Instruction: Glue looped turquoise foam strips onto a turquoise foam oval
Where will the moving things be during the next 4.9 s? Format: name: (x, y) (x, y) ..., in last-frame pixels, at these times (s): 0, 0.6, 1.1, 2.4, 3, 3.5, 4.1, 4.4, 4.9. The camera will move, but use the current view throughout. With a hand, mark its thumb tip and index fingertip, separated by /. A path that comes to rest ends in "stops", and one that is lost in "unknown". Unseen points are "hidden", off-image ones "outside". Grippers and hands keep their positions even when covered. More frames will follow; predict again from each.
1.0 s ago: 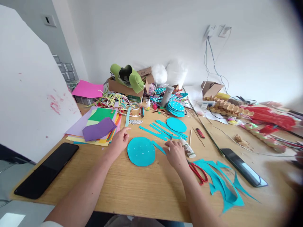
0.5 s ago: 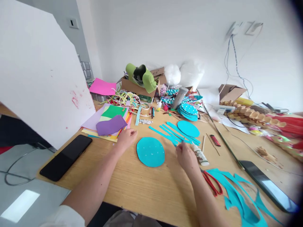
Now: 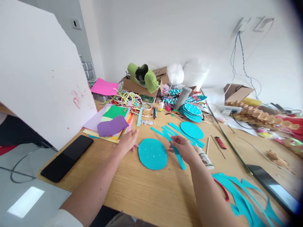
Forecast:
turquoise foam strip: (178, 156) (160, 151) (153, 150) (154, 149) (153, 149) (153, 148) stops
left hand: (138, 130)/(138, 138) (142, 139)/(141, 142) (143, 143)/(139, 147) (134, 148)/(142, 142) (136, 150)/(147, 143) (136, 151)/(147, 143) (138, 152)/(147, 145) (140, 154)/(147, 147) (148, 149)/(148, 142)
right hand: (169, 141)/(171, 139) (160, 146)/(159, 149) (153, 146)/(154, 148) (154, 146)/(154, 147) (154, 147)/(154, 148) (153, 147)/(154, 148) (151, 145)/(152, 147) (151, 143)/(151, 144) (153, 148)/(150, 144)

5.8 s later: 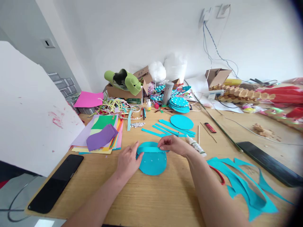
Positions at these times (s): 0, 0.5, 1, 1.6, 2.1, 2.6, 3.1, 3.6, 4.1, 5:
left hand: (142, 152)/(139, 143) (140, 151)/(138, 149) (141, 151)/(139, 149) (141, 151)/(139, 148) (141, 151)/(139, 148) (141, 151)/(139, 148) (143, 152)/(139, 148) (135, 151)/(138, 156) (134, 152)/(138, 155) (139, 155)/(140, 155)
right hand: (159, 150)/(159, 148) (161, 148)/(160, 144) (162, 150)/(167, 150) stops

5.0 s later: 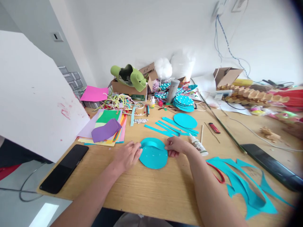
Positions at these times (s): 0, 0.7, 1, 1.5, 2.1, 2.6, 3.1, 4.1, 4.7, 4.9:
left hand: (141, 149)/(142, 149) (142, 151)/(142, 151) (142, 152)/(143, 152) (140, 149)/(142, 149) (141, 150)/(144, 149) (141, 149)/(143, 151) (135, 144)/(140, 148) (154, 145)/(157, 134) (144, 136)/(146, 134) (140, 142)/(145, 143)
right hand: (164, 149)/(168, 148) (165, 149)/(167, 148) (165, 149)/(167, 148) (165, 146)/(168, 148) (165, 147)/(168, 149) (165, 147)/(168, 147) (165, 147)/(168, 148) (164, 141)/(165, 138) (158, 144)/(157, 141) (158, 144)/(157, 141)

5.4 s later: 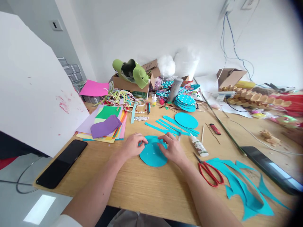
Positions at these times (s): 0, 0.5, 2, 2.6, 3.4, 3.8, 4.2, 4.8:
left hand: (142, 144)/(148, 145) (147, 145)/(148, 144) (147, 143)/(147, 142) (148, 144)/(147, 143) (147, 144)/(146, 143) (143, 134)/(145, 141) stops
right hand: (159, 143)/(158, 140) (173, 135)/(171, 132) (163, 147)/(157, 138) (160, 152)/(157, 139) (159, 152)/(156, 141) (158, 153)/(155, 142) (157, 153)/(154, 144) (157, 154)/(154, 145)

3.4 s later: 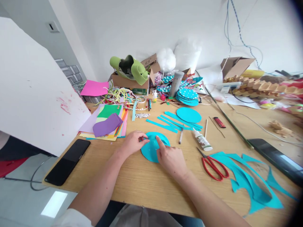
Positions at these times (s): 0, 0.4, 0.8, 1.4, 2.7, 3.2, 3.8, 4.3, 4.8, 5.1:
left hand: (149, 140)/(148, 140) (144, 130)/(146, 138) stops
right hand: (160, 148)/(157, 138) (159, 149)/(157, 139) (159, 149)/(156, 141) (159, 150)/(155, 141) (159, 150)/(155, 142) (159, 149)/(155, 142) stops

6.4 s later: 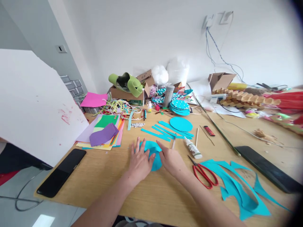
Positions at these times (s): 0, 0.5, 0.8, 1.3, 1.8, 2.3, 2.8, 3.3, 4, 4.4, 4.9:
right hand: (162, 152)/(158, 142) (161, 161)/(157, 150) (160, 161)/(156, 151) (158, 160)/(156, 151) (159, 161)/(156, 152) (160, 160)/(157, 153) (158, 158)/(156, 153) stops

